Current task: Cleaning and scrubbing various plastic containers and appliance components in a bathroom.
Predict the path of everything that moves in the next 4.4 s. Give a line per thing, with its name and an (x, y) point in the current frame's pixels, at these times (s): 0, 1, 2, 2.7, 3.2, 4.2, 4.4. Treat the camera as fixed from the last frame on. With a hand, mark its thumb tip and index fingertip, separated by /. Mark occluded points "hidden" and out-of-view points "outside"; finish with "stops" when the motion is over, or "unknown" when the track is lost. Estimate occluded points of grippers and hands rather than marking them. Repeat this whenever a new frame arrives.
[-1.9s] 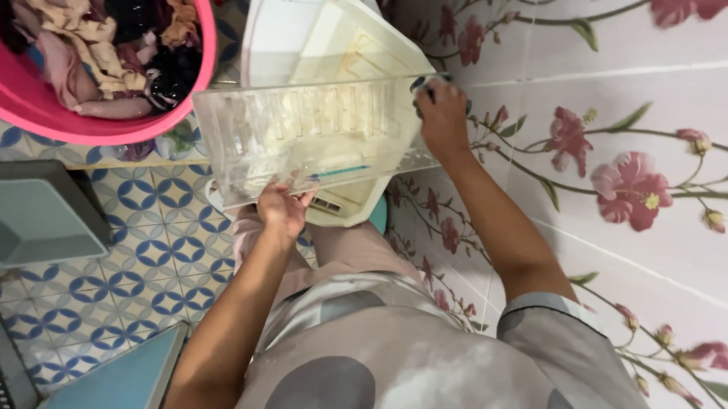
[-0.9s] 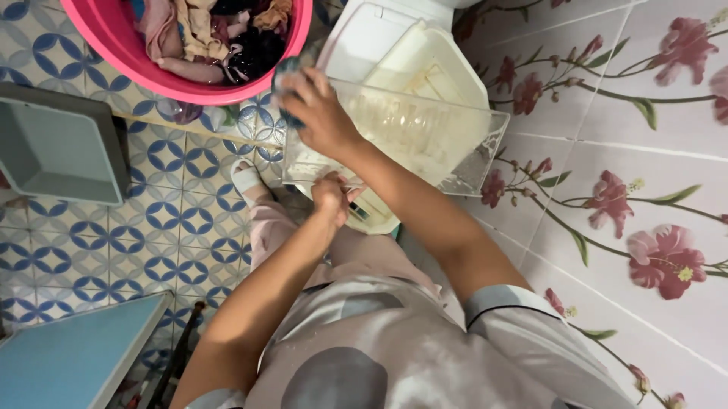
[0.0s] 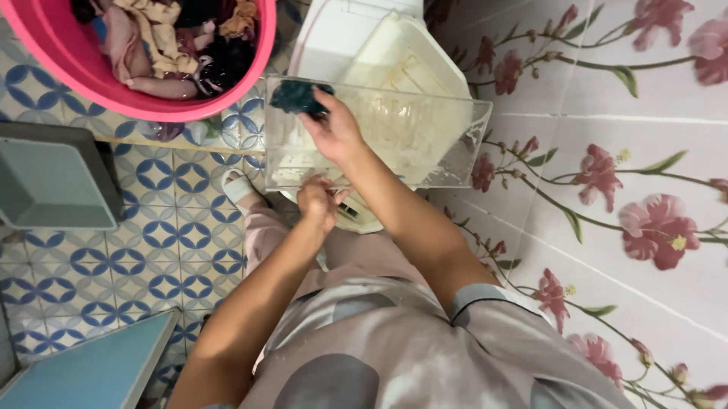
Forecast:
clear plastic fridge drawer: (375, 136) (355, 145) (348, 138) (358, 137) (362, 129) (357, 136) (360, 138)
dark teal scrubbing cloth: (299, 98) (324, 108) (393, 105) (270, 102) (292, 136) (424, 137) (422, 154)
left hand: (324, 178)/(326, 180) (310, 191)/(311, 187) (299, 180)/(301, 181) (304, 181)/(308, 181) (305, 174)/(310, 171) (299, 176)/(316, 170) (298, 177)/(315, 172)
right hand: (318, 91)/(312, 89) (331, 100)/(333, 100) (411, 95)/(402, 93) (280, 91)/(278, 89) (307, 147)/(292, 132) (427, 144)/(424, 144) (428, 159)/(425, 158)

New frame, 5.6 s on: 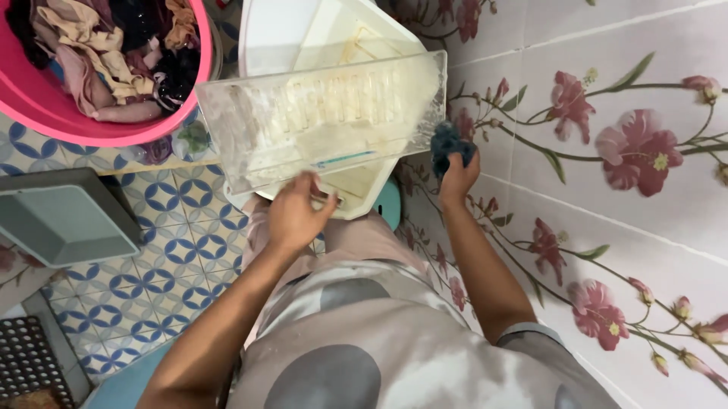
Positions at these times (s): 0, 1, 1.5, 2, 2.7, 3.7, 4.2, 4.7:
clear plastic fridge drawer: (324, 120) (327, 94) (331, 73) (328, 87) (335, 93) (323, 107) (332, 115) (326, 138)
dark teal scrubbing cloth: (449, 148) (394, 170) (377, 147) (375, 111) (355, 78) (347, 162) (278, 132) outside
cream plastic tray: (350, 102) (353, 113) (321, 92) (290, 70) (296, 81) stops
left hand: (331, 191)/(317, 180) (313, 151)/(314, 151) (307, 114)/(309, 116) (263, 105)/(270, 121) (280, 121)/(287, 128) (265, 159)/(277, 164) (272, 193)/(282, 191) (264, 218)/(276, 217)
right hand: (453, 151)/(459, 141) (390, 160)/(412, 155) (373, 141)/(388, 134) (366, 102)/(383, 95) (353, 88)/(377, 57) (355, 169)/(349, 154) (305, 161)/(265, 141) outside

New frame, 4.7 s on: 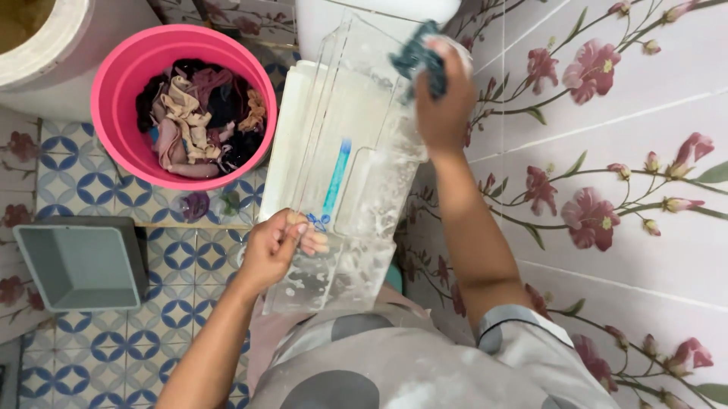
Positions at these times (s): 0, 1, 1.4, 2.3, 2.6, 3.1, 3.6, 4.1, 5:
clear plastic fridge drawer: (358, 170) (131, 252) outside outside outside outside outside outside outside
dark teal scrubbing cloth: (421, 61) (221, 355) outside outside outside outside outside outside (32, 334)
left hand: (301, 223)/(309, 226) (132, 329)/(147, 314) outside outside outside outside outside outside outside
right hand: (420, 73)/(428, 41) (262, 365)/(207, 388) outside outside outside outside outside outside (47, 356)/(35, 311)

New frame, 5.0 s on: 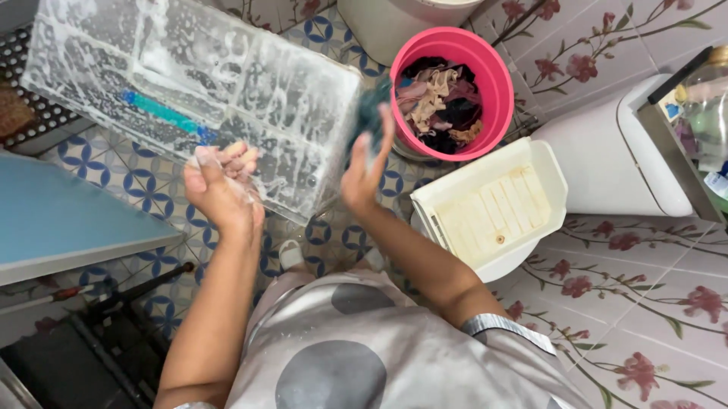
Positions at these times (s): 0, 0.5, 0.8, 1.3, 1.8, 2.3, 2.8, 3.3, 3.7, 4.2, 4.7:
clear plastic fridge drawer: (193, 102) (213, 110) (249, 112) (282, 129) (270, 141) (269, 172) (293, 199) (285, 195) (277, 186) (280, 184) (293, 195)
dark teal scrubbing cloth: (371, 119) (335, 83) (269, 13) (333, 46) (330, 171) (349, 148) (287, 133) (292, 138) (325, 149) (307, 162) (327, 178)
left hand: (198, 150)/(213, 152) (248, 188)/(249, 189) (283, 201)/(279, 207) (323, 208)/(315, 201) (253, 148)/(241, 115) (263, 183)/(272, 149) (252, 184)/(280, 170) (252, 184)/(281, 165) (262, 185)/(269, 163) (340, 208)/(331, 186) (215, 193)/(239, 175)
right hand: (364, 137)/(383, 111) (338, 79)/(345, 66) (216, 59)/outside (315, 63)/(346, 23) (316, 181)/(329, 161) (362, 140)/(357, 108) (283, 168)/(283, 135) (290, 159)/(294, 130) (322, 163)/(327, 138) (274, 187)/(271, 175) (338, 206)/(313, 191)

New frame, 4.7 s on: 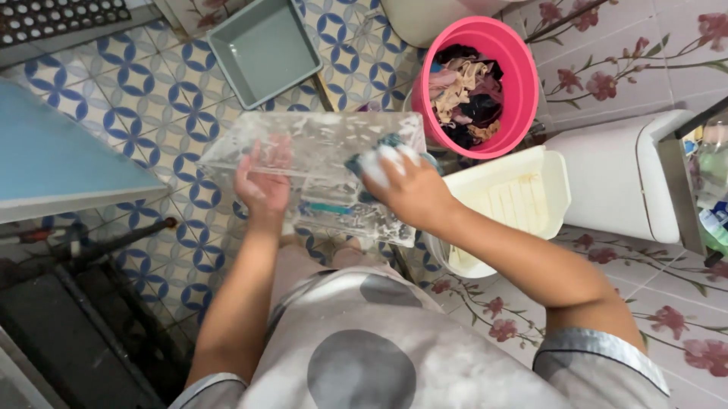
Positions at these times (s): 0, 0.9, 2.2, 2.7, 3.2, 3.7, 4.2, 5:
clear plastic fridge drawer: (321, 170) (325, 126) (323, 109) (299, 99) (325, 127) (287, 95) (295, 128) (244, 86)
dark teal scrubbing cloth: (381, 165) (314, 145) (387, 210) (484, 189) (412, 158) (404, 181) (319, 58) (420, 227)
left hand: (242, 157)/(265, 139) (341, 193)/(315, 136) (320, 158)/(268, 104) (238, 120)/(231, 87) (238, 134)/(265, 127) (195, 129)/(224, 120) (190, 118)/(216, 125) (136, 125)/(152, 80)
right hand: (387, 195)/(365, 176) (308, 194)/(307, 147) (377, 228)/(387, 214) (511, 177)/(508, 174) (399, 185)/(413, 159) (396, 214)/(395, 188) (328, 112)/(327, 51) (416, 257)/(422, 242)

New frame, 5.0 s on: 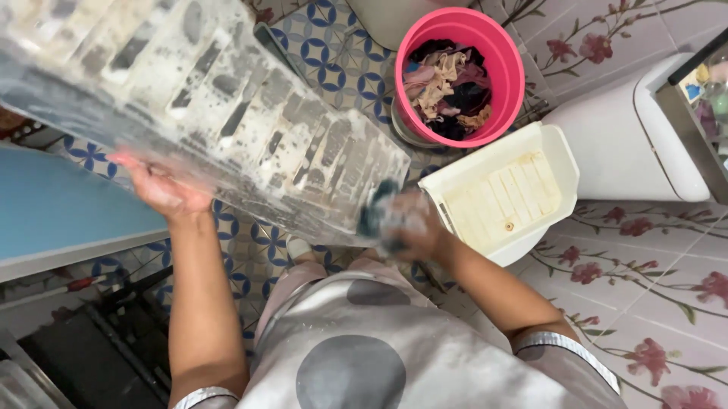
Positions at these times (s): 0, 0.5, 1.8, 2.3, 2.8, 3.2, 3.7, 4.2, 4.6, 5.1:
clear plastic fridge drawer: (205, 114) (222, 118) (240, 135) (259, 154) (252, 149) (251, 146) (251, 152) (251, 146) (247, 149) (238, 143)
dark teal scrubbing cloth: (384, 216) (369, 146) (232, 10) (180, 74) (259, 36) (251, 30) (262, 53) (280, 84) (278, 117) (291, 127)
left hand: (109, 164)/(124, 123) (127, 159)/(146, 123) (147, 170)/(167, 142) (154, 158)/(174, 130) (145, 166)/(166, 151) (154, 168)/(174, 169) stops
right hand: (387, 246)/(387, 230) (359, 160)/(361, 148) (244, 44)/(217, 1) (198, 140)/(147, 103) (268, 71)/(247, 27) (245, 59)/(237, 12) (255, 70)/(246, 38) (270, 109)/(265, 79) (268, 135)/(266, 107) (287, 144)/(285, 126)

